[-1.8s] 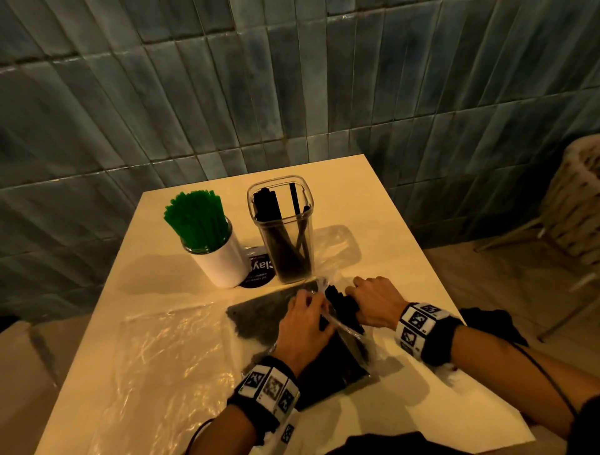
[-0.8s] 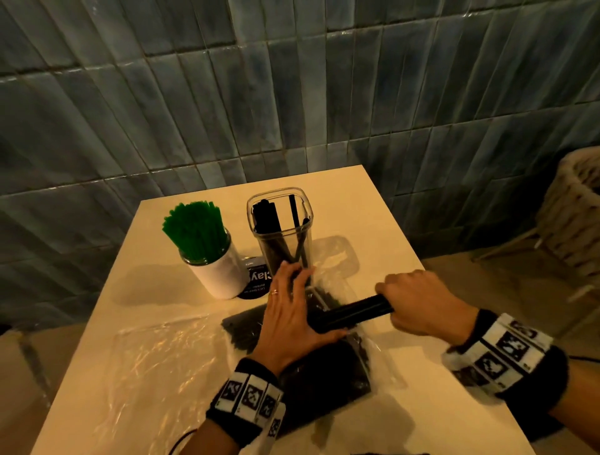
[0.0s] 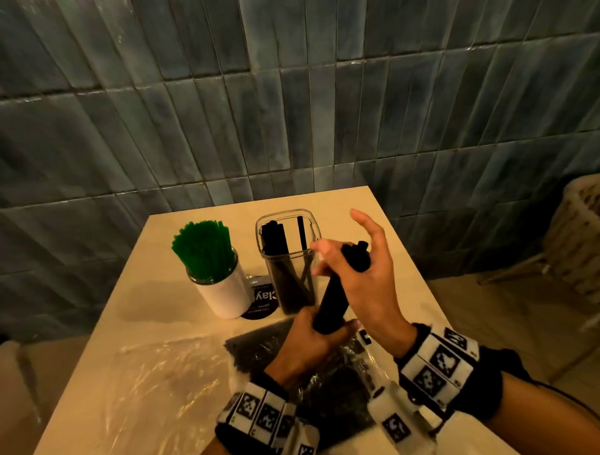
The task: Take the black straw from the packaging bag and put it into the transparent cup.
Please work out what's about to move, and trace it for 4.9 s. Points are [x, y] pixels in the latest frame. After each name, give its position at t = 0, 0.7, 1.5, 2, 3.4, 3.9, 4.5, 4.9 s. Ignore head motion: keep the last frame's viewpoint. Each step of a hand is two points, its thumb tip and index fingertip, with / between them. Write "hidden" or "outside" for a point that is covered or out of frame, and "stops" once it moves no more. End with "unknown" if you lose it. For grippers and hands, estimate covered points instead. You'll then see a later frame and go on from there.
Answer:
transparent square cup: [291, 263] [291, 261] [306, 278] [316, 298] [306, 269] [298, 258] [288, 263] [289, 263]
bunch of black straws: [339, 287] [317, 193] [306, 270] hidden hidden hidden hidden hidden
left hand: [362, 323]/[345, 325] [311, 261]/[253, 222] [315, 309]/[287, 244] [326, 323]/[293, 266] [311, 292]/[275, 250] [286, 265]/[266, 230] [290, 290]/[252, 243] [334, 400]/[326, 343]
right hand: [323, 248]/[345, 211] [313, 126]/[323, 125] [292, 291]/[296, 284] [288, 338]/[309, 299] [273, 297]/[280, 272] [262, 254]/[271, 253] [288, 233]/[291, 210] [374, 342]/[365, 340]

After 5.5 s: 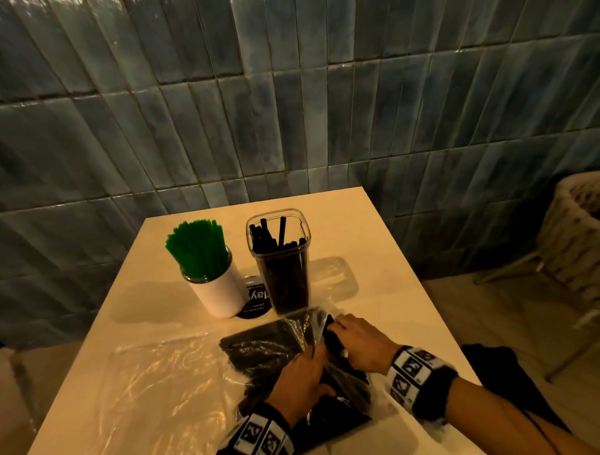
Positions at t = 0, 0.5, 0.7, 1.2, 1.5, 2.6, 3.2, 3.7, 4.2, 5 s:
bunch of black straws: hidden hidden [329, 327] [347, 334] [389, 295] [318, 263] [291, 192] [275, 237] hidden hidden
left hand: [335, 385]/[330, 334] [335, 384]/[330, 338] [336, 388]/[330, 338] [337, 392]/[328, 339] [342, 392]/[338, 335] [335, 300]/[319, 275] [306, 261]/[248, 219] [288, 257]/[242, 225] [286, 255]/[238, 225] [324, 373]/[336, 331]
right hand: [347, 349]/[329, 326] [331, 339]/[321, 319] [334, 344]/[327, 322] [376, 328]/[367, 315] [428, 288]/[417, 275] [300, 221]/[301, 221] [277, 141]/[280, 139] [257, 244]/[259, 229] [251, 240]/[255, 223] [345, 367]/[332, 360]

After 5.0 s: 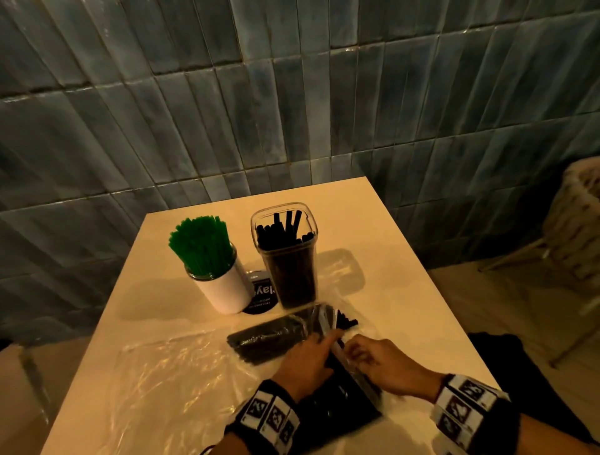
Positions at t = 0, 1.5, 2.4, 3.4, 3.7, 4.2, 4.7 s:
transparent square cup: [288, 256] [288, 256] [288, 256] [291, 256] [294, 256] [301, 277] [303, 280]
plastic bag of black straws: [309, 373] [307, 379] [302, 361] stops
bunch of black straws: hidden [353, 330] [329, 320] [352, 141] [308, 179] [326, 210] [349, 218]
left hand: [334, 368]/[345, 326] [338, 372]/[328, 321] [333, 337]/[319, 304] [309, 255]/[255, 194] [305, 253]/[264, 196] [325, 308]/[283, 242] [334, 319]/[294, 254]
right hand: [355, 362]/[342, 356] [390, 329]/[381, 313] [325, 344]/[327, 303] [383, 25]/[386, 40] [305, 93]/[311, 102] [361, 128]/[354, 142] [408, 128]/[389, 146]

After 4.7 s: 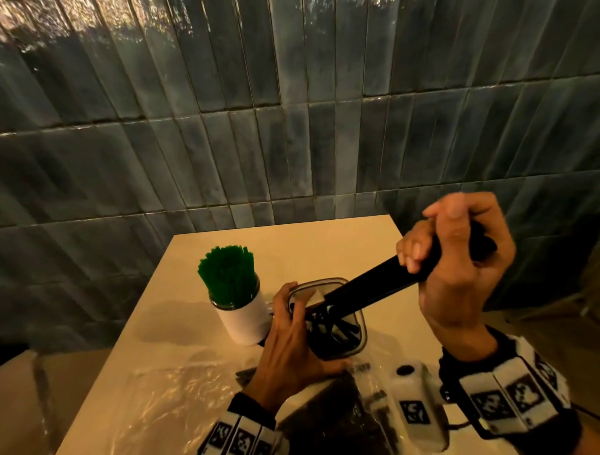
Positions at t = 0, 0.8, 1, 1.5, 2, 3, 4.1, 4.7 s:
transparent square cup: [325, 319] [328, 315] [324, 313] [319, 309] [316, 308] [313, 289] stops
plastic bag of black straws: [323, 413] [323, 413] [323, 413] [323, 413] [323, 413] [323, 413] [313, 426] [318, 424]
bunch of black straws: [392, 275] [386, 272] [341, 295] [314, 317] hidden hidden hidden hidden
left hand: [358, 368]/[320, 293] [355, 361]/[327, 314] [353, 355]/[315, 299] [340, 341]/[287, 278] [329, 324]/[266, 270] [326, 288]/[269, 246] [355, 403]/[356, 384] [359, 398]/[361, 389]
right hand: [457, 196]/[435, 209] [430, 200]/[412, 218] [348, 258]/[344, 262] [300, 312]/[299, 292] [299, 315]/[297, 301] [344, 258]/[337, 244] [336, 379]/[326, 371] [341, 377]/[344, 378]

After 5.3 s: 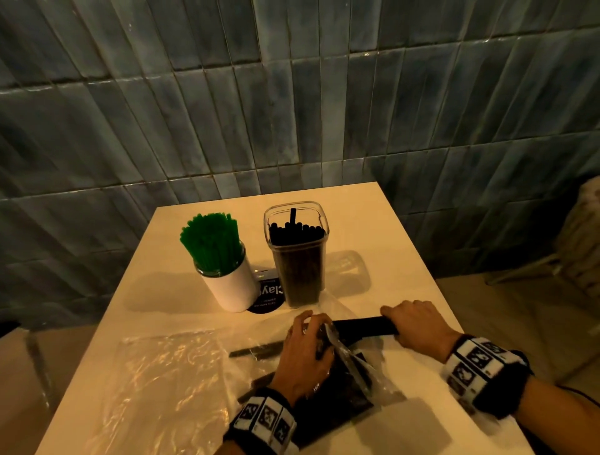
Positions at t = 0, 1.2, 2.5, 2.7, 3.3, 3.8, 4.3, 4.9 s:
plastic bag of black straws: [302, 373] [308, 361] [308, 361] [308, 361] [308, 361] [308, 361] [307, 374] [303, 381]
bunch of black straws: [352, 329] [333, 280] [333, 189] [308, 213] [288, 234] hidden hidden hidden
left hand: [338, 347]/[335, 319] [344, 306]/[339, 306] [312, 228]/[295, 226] [319, 233]/[291, 219] [303, 248]/[258, 212] [316, 245]/[256, 207] [336, 372]/[349, 317] [339, 389]/[340, 349]
right hand: [395, 325]/[384, 312] [318, 237]/[326, 220] [353, 120]/[354, 135] [296, 168]/[299, 181] [276, 241]/[278, 214] [298, 238]/[299, 215] [370, 358]/[357, 363] [333, 357]/[333, 355]

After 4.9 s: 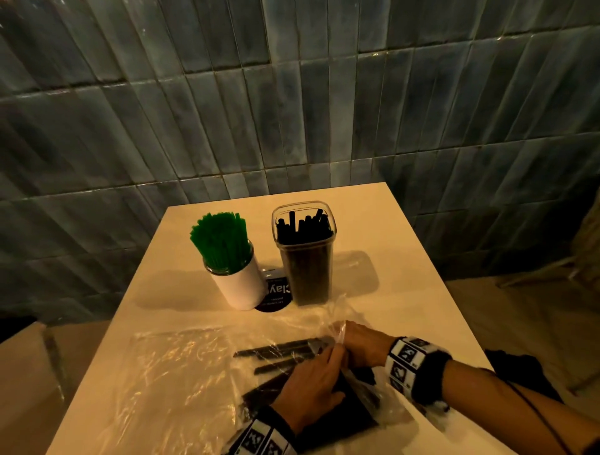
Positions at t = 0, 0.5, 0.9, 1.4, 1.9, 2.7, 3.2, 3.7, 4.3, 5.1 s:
plastic bag of black straws: [309, 380] [311, 382] [312, 380] [314, 379] [316, 369] stops
bunch of black straws: hidden [297, 354] [329, 344] [421, 313] [362, 326] [343, 281] [345, 277] [361, 226] [352, 124] [343, 136]
left hand: [345, 389]/[346, 349] [351, 390]/[349, 352] [357, 381]/[349, 354] [359, 396]/[340, 326] [362, 345]/[351, 301] [363, 308]/[358, 291] [357, 306]/[346, 314] [363, 275]/[353, 269] [327, 253]/[310, 214] [324, 252]/[309, 218]
right hand: [339, 357]/[339, 355] [339, 355]/[341, 350] [366, 357]/[363, 338] [477, 331]/[465, 326] [398, 320]/[381, 309] [325, 235]/[332, 215] [351, 208]/[328, 224] [334, 220]/[324, 219] [327, 93]/[333, 102] [327, 97]/[330, 110]

